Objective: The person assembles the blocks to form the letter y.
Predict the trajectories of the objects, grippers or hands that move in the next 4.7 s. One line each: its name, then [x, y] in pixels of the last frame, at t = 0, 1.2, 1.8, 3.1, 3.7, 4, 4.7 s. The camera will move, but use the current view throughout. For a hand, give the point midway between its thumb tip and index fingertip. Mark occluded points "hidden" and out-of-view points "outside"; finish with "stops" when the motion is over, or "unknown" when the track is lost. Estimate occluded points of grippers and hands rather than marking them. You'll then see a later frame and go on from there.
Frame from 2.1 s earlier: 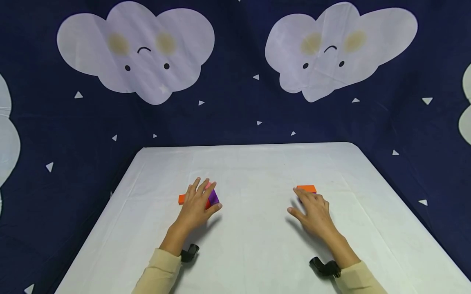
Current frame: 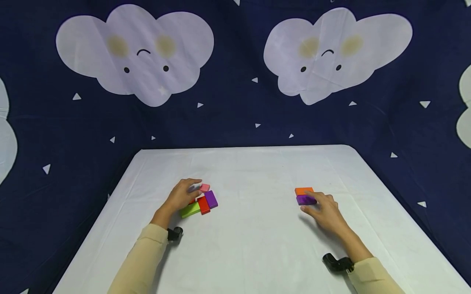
small pink block: [205, 188] [205, 188] [205, 187] [212, 181] [216, 181] [220, 183] [229, 189]
purple rectangular block: [305, 200] [305, 200] [306, 199] [306, 199] [304, 200] [300, 199] [288, 194]
left hand: [201, 187] [203, 186] [204, 187] [211, 182] [216, 182] [220, 183] [228, 190]
right hand: [305, 201] [310, 199] [311, 199] [313, 201] [312, 200] [308, 199] [294, 194]

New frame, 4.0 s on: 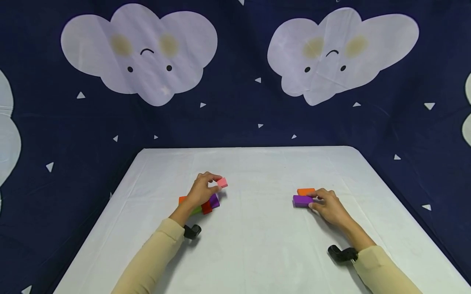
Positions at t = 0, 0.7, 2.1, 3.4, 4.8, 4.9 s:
small pink block: [222, 183] [231, 190] [245, 201] [247, 205] stops
purple rectangular block: [303, 201] [291, 196] [272, 195] [264, 200] stops
left hand: [222, 184] [230, 191] [245, 204] stops
right hand: [311, 200] [297, 196] [277, 193] [269, 197] stops

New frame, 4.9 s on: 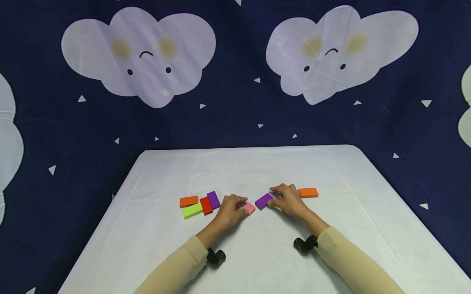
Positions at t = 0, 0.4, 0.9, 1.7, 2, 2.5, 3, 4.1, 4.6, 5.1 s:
left hand: [248, 206] [248, 207] [249, 208] [251, 206] [251, 205] [252, 206] [252, 207] [256, 198] stops
right hand: [270, 196] [269, 198] [266, 198] [263, 194] [262, 193] [261, 193] [261, 193] [281, 190] [296, 187] [306, 188]

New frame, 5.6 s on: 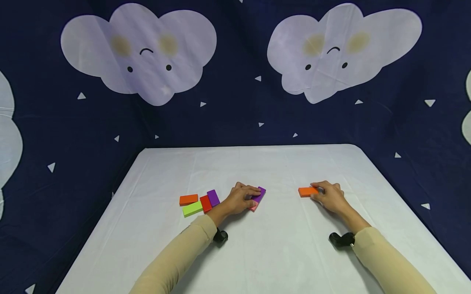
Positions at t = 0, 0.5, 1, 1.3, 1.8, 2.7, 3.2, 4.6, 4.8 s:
orange rectangular block: [308, 192] [307, 191] [296, 188] [289, 186] [277, 183] [271, 184] stops
right hand: [313, 190] [312, 190] [302, 186] [293, 183] [281, 180] [274, 181] stops

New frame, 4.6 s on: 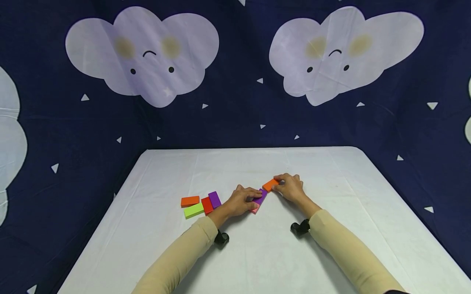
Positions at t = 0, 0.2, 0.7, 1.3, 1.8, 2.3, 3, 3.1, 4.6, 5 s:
left hand: [261, 201] [261, 201] [261, 201] [261, 201] [261, 201] [256, 197] [240, 189] [238, 188] [193, 191] [186, 196]
right hand: [275, 182] [274, 182] [272, 181] [270, 181] [270, 180] [269, 183] [263, 191] [263, 192] stops

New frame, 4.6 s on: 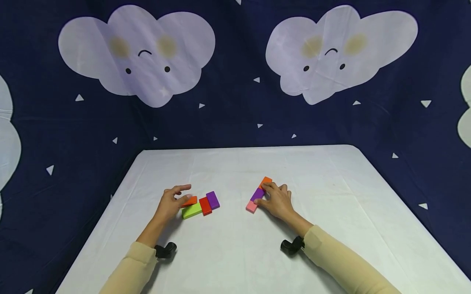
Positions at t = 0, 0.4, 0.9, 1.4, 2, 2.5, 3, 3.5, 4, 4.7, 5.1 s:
orange rectangular block: [189, 201] [189, 201] [189, 201] [188, 201] [187, 199] [205, 190] [226, 193] [234, 197] [239, 200] stops
left hand: [190, 192] [183, 196] [182, 200] [182, 202] [181, 199] [200, 189] [220, 190] [230, 194] [235, 197] stops

